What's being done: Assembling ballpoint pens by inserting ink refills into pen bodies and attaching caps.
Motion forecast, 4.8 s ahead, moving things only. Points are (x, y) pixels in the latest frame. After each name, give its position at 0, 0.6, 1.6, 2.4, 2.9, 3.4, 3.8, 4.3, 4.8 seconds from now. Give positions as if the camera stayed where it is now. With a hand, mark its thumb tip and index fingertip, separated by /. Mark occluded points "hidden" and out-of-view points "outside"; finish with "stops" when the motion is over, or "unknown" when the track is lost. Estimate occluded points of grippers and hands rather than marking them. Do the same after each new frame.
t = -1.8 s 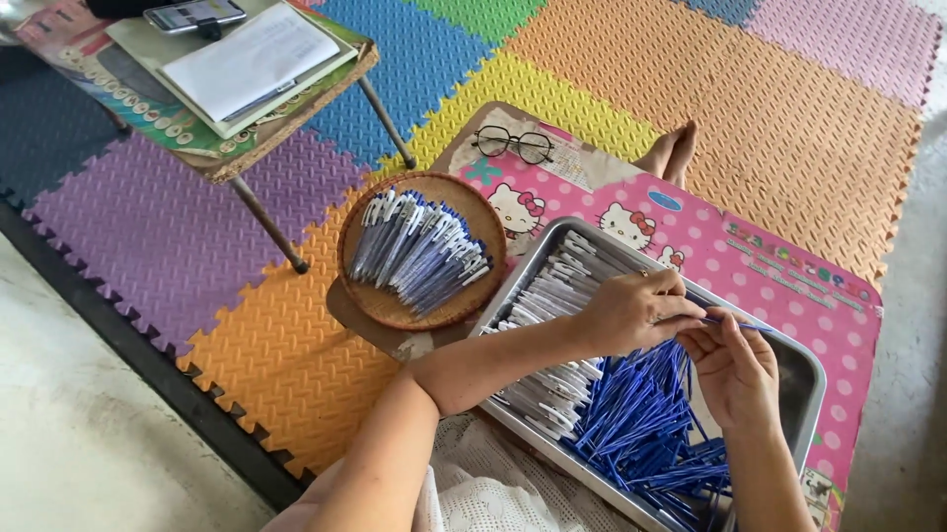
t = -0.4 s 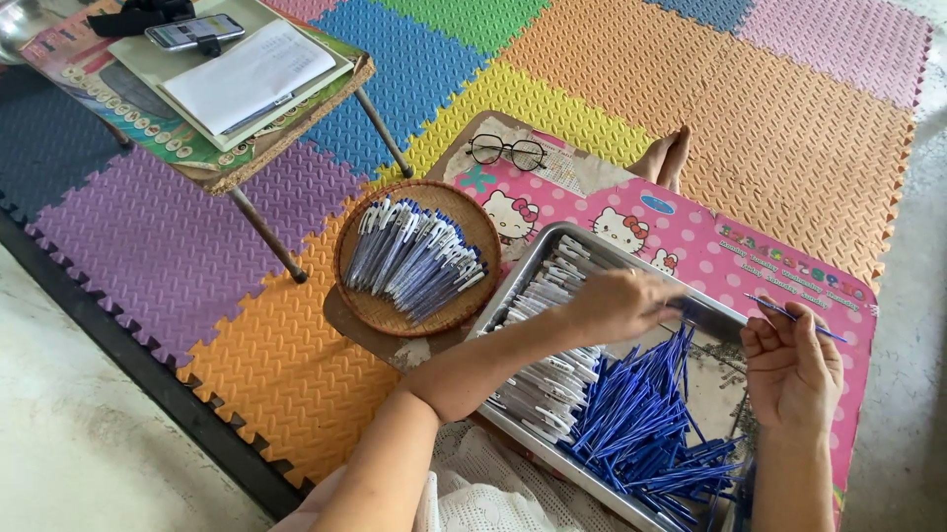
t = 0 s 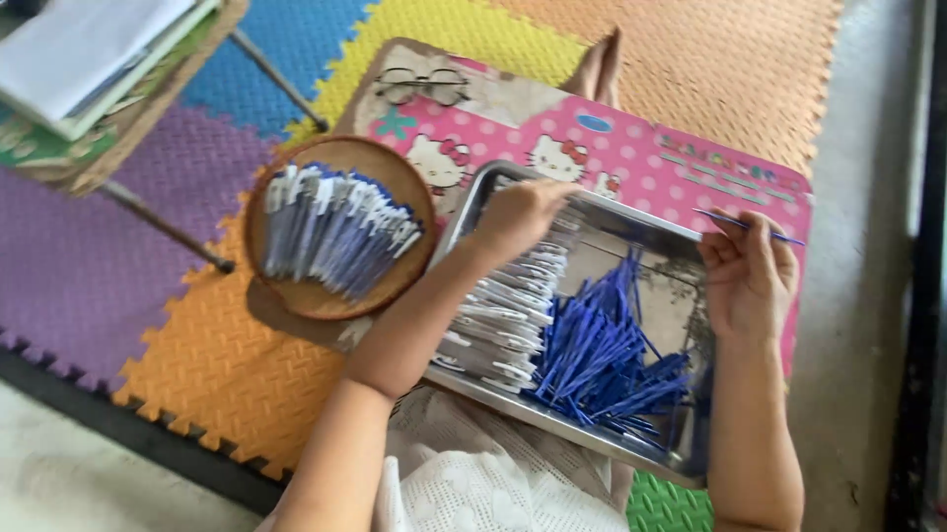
thin blue ink refill: (749, 226) (729, 223) (702, 263) (691, 249) (694, 234) hidden hidden hidden hidden
clear pen barrel with white clip: hidden (540, 239) (603, 229) (611, 244) (623, 260) (578, 205) stops
left hand: (560, 205)/(581, 184) (540, 258)/(542, 245) (602, 240)/(623, 222) (610, 245)/(626, 231) (609, 272)/(637, 250) (581, 200)/(608, 178) stops
right hand: (761, 228)/(748, 214) (747, 227)/(729, 215) (699, 260)/(683, 250) (686, 245)/(668, 239) (674, 245)/(741, 198) (648, 285)/(646, 270) (643, 289)/(649, 281) (655, 298)/(655, 288) (628, 288)/(629, 258)

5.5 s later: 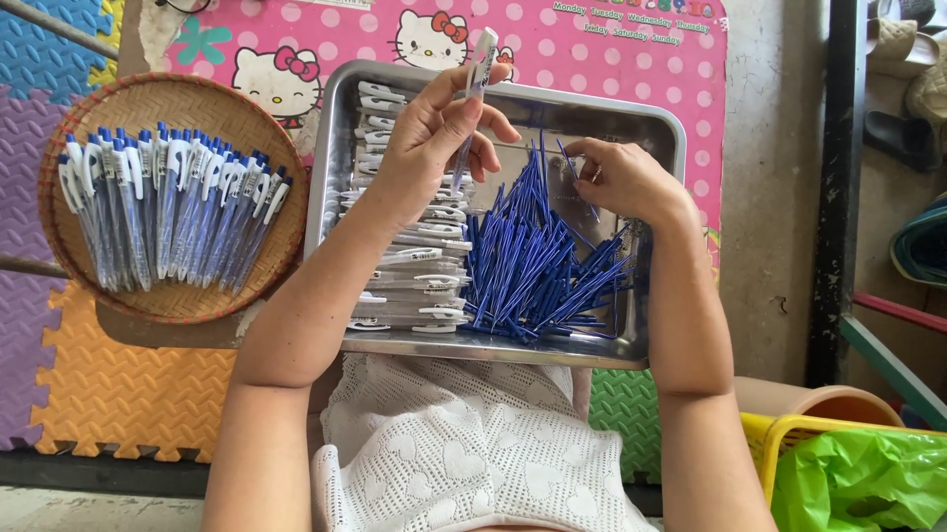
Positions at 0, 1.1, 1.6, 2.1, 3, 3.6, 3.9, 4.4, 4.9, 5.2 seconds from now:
clear pen barrel with white clip: (471, 106) (472, 116) (482, 125) (485, 123) (467, 120) (509, 147) (544, 175) (561, 196) (571, 211) (567, 203)
blue pen plunger cap: hidden hidden (556, 195) (535, 173) (553, 171) (572, 170) (648, 152) (671, 189) (668, 185) (655, 179)
left hand: (473, 104)/(502, 68) (475, 111)/(502, 70) (476, 126)/(509, 78) (485, 127)/(514, 81) (468, 124)/(494, 75) (526, 171)/(532, 152) (547, 198)/(565, 174) (539, 201)/(571, 172) (559, 227)/(590, 208) (553, 221)/(584, 203)
right hand: (587, 189)/(569, 154) (563, 217)/(558, 212) (581, 185)/(580, 159) (541, 179)/(549, 170) (588, 242)/(575, 230) (579, 179)/(583, 167) (683, 152)/(668, 138) (701, 193)/(696, 176) (701, 185)/(691, 170) (680, 179)/(661, 169)

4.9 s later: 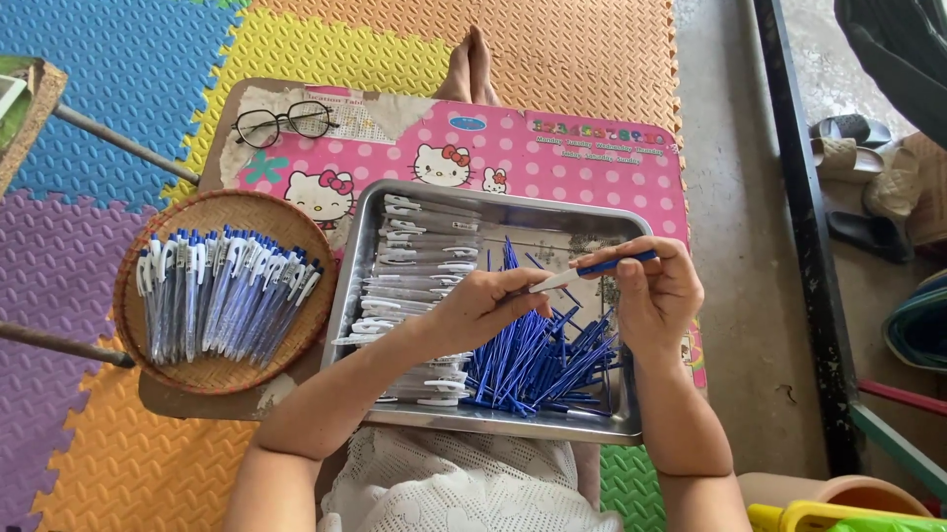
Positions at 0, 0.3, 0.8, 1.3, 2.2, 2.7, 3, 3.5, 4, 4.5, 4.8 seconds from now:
clear pen barrel with white clip: (545, 285) (542, 279) (546, 279) (548, 274) (540, 270) (543, 262) (547, 262) (550, 267) (565, 263) stops
blue pen plunger cap: (616, 263) (605, 259) (589, 254) (589, 240) (576, 237) (568, 235) (576, 237) (589, 243) (604, 238) (598, 229) (599, 232)
left hand: (536, 298)/(560, 283) (531, 293)/(555, 280) (536, 296)/(556, 290) (542, 292)/(564, 280) (538, 289)/(556, 271) (537, 286)/(558, 270) (535, 288)/(551, 275) (546, 282)/(559, 268) (559, 276)/(574, 266) (558, 277)/(571, 277) (560, 277)/(579, 257)
right hand: (638, 262)/(633, 252) (621, 258)/(610, 252) (586, 250)/(576, 250) (578, 244)/(561, 229) (558, 279)/(559, 234) (536, 286)/(553, 212) (523, 271)/(520, 249) (598, 234)/(544, 258) (600, 243)/(554, 248) (553, 269)/(556, 248) (569, 253)/(555, 249)

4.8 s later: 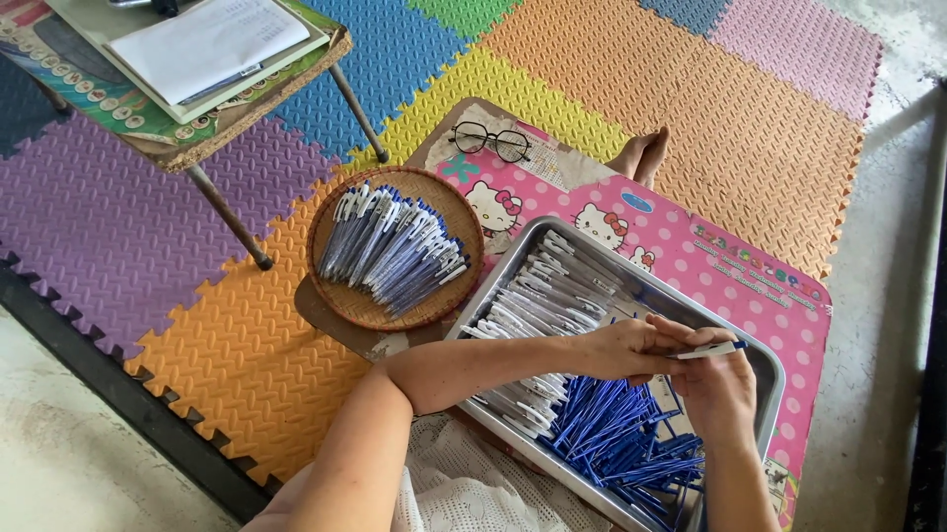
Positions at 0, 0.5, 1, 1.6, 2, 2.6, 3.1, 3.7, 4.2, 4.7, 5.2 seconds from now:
clear pen barrel with white clip: (692, 352) (685, 345) (693, 344) (693, 330) (693, 320) (471, 274) (424, 291) (433, 306) (445, 303) (468, 298) (430, 253)
blue pen plunger cap: (738, 344) (726, 334) (732, 333) (730, 320) (732, 306) (494, 214) (441, 236) (461, 256) (466, 253) (493, 266) hidden
left hand: (677, 370)/(700, 361) (670, 356)/(693, 361) (676, 355)/(696, 356) (673, 338)/(695, 336) (673, 333)/(700, 316) (467, 268)/(490, 237) (435, 279)/(440, 221) (451, 293)/(462, 242) (457, 281)/(467, 240) (481, 302)/(494, 254) (433, 252)/(437, 226)
right hand: (708, 349)/(695, 340) (741, 336)/(685, 328) (696, 340)/(689, 310) (733, 331)/(720, 319) (738, 327)/(730, 309) (710, 358)/(703, 347) (716, 358)/(710, 347) stops

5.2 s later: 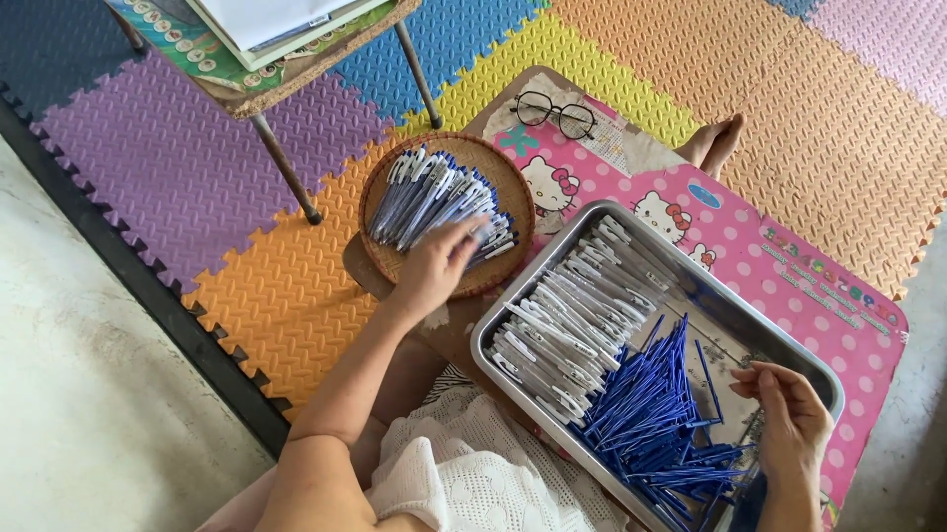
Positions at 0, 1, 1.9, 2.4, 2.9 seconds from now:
left hand: (479, 240)/(486, 214) (474, 275)/(486, 259) (480, 260)/(482, 246) (658, 325)/(656, 331) (674, 349)/(669, 352)

